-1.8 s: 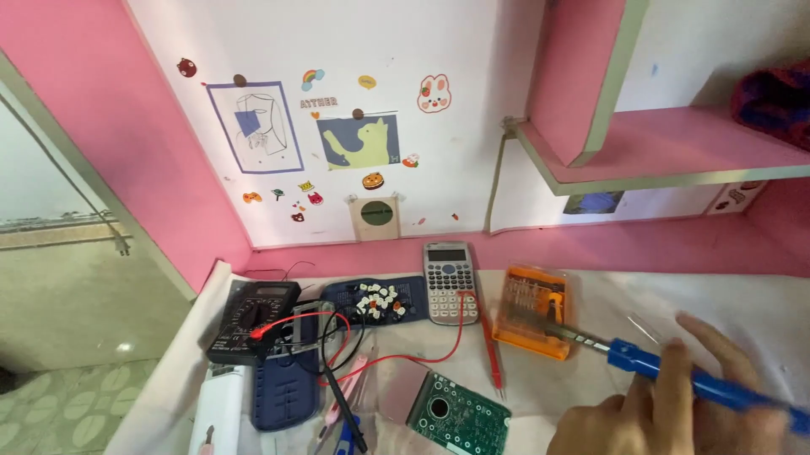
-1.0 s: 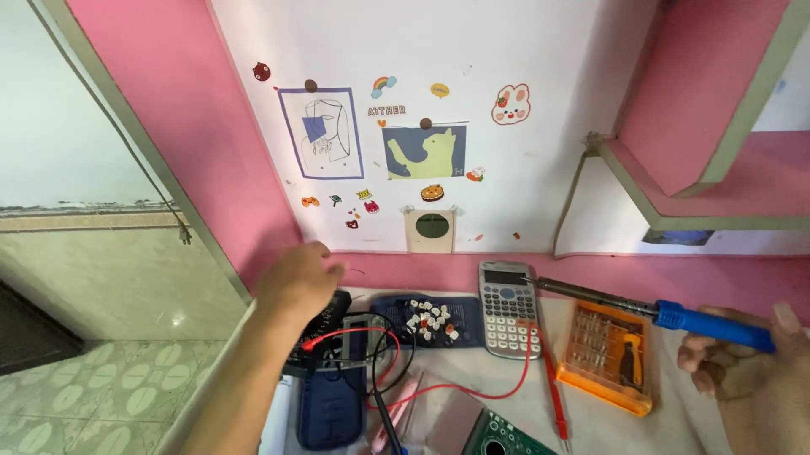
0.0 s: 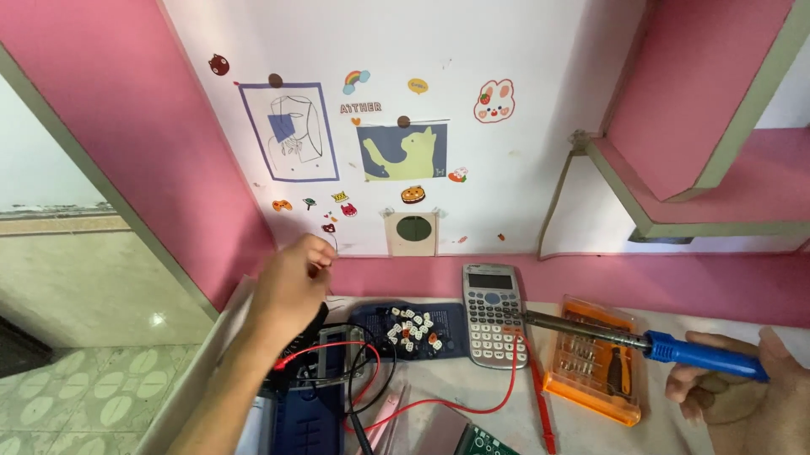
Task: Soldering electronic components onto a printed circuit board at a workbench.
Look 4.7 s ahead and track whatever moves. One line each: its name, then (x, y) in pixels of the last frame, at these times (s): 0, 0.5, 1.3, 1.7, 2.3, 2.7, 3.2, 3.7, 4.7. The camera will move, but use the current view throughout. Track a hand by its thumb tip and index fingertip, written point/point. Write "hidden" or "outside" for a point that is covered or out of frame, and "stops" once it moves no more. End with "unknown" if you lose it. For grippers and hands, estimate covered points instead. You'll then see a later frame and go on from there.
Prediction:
blue-handled soldering iron: (658, 346) (656, 348) (657, 347) (655, 348) (658, 349) (661, 352) (662, 352) (675, 340) (686, 333)
thin solder wire: (332, 244) (323, 278) (441, 414) (437, 410) hidden hidden hidden hidden (347, 255)
short thin black wire: (334, 235) (366, 274) (434, 356) (443, 333) hidden hidden hidden hidden (421, 279)
left hand: (325, 271)/(337, 259) (323, 299)/(323, 250) (430, 382)/(434, 341) (436, 388)/(434, 345) (423, 381)/(416, 389) (324, 292)/(340, 301) (311, 298)/(321, 305) (325, 299)/(337, 295) (337, 234)/(348, 214)
right hand: (762, 332)/(690, 332) (765, 339)/(687, 334) (757, 338)/(685, 335) (743, 344)/(682, 333) (724, 373)/(693, 334) (721, 352)/(687, 330) (719, 373)/(696, 334) (738, 342)/(700, 325) (751, 356)/(711, 327)

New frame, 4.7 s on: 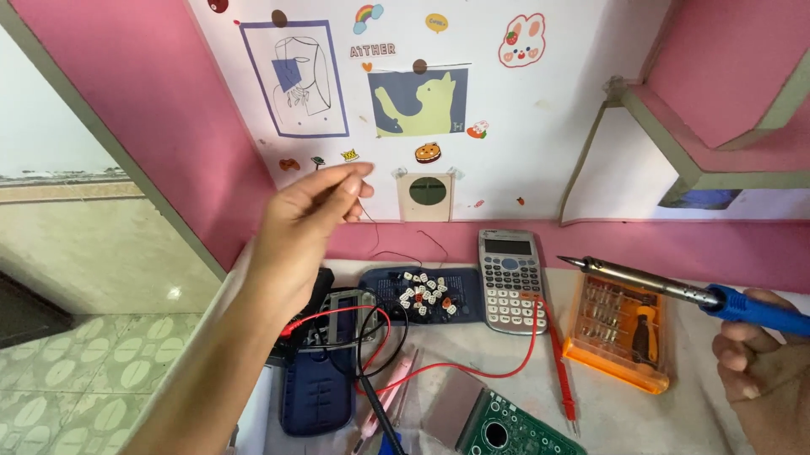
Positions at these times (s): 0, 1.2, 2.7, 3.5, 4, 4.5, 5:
blue-handled soldering iron: (724, 302) (691, 374) (666, 381) (661, 379) stops
thin solder wire: (364, 210) hidden (497, 396) (507, 386) (498, 395) stops
left hand: (355, 187)/(366, 166) (496, 410)/(494, 413) (480, 404)/(494, 405) (481, 389)/(512, 382) (481, 392)/(481, 394) (469, 394)/(484, 401) (471, 396)/(486, 403)
right hand: (799, 326)/(753, 296) (740, 330)/(677, 344) (710, 332)/(672, 378) (703, 337)/(662, 371) stops

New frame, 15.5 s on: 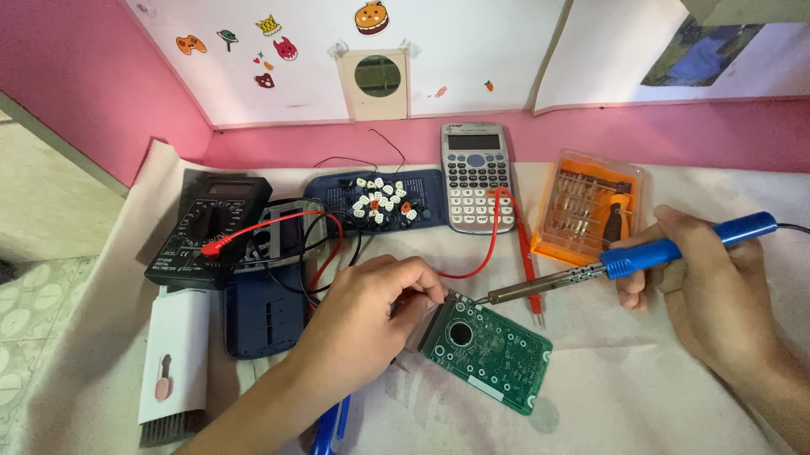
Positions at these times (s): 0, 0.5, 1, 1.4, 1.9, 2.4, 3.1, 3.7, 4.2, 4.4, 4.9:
thin solder wire: (447, 300) (446, 299) (446, 299) (446, 299) (446, 299) (446, 301) (455, 322) stops
left hand: (420, 296)/(438, 302) (422, 296)/(437, 301) (421, 298)/(438, 302) (423, 296)/(438, 302) (420, 295)/(437, 303) (420, 297)/(438, 303) (439, 319)/(444, 324) (432, 319)/(445, 328) (431, 323)/(442, 334) (431, 321)/(443, 335) (432, 320)/(445, 328)

